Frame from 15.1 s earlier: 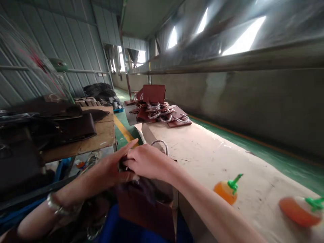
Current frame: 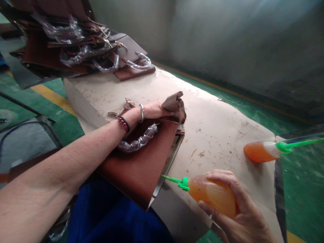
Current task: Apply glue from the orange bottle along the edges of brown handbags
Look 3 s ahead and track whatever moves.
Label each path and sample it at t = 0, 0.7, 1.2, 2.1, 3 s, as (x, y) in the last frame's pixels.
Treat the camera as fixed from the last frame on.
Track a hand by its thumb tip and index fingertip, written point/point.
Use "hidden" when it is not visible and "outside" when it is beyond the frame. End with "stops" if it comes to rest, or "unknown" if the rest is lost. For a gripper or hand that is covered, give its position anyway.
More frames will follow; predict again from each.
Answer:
brown leather handbag: (144, 157) (141, 158) (138, 160) (154, 121) (159, 130)
orange glue bottle with green nozzle: (212, 194) (208, 207) (208, 204) (231, 186) (213, 167)
right hand: (203, 196)/(207, 179) (198, 210)/(204, 191) (199, 207)/(204, 189) (223, 184)/(230, 169) (206, 165)/(215, 157)

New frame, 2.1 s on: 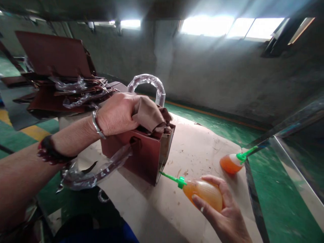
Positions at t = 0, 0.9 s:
orange glue bottle with green nozzle: (202, 194) (192, 183)
left hand: (141, 116)/(143, 112) (145, 133)/(143, 128)
right hand: (195, 193)/(203, 181) (186, 182)/(193, 172)

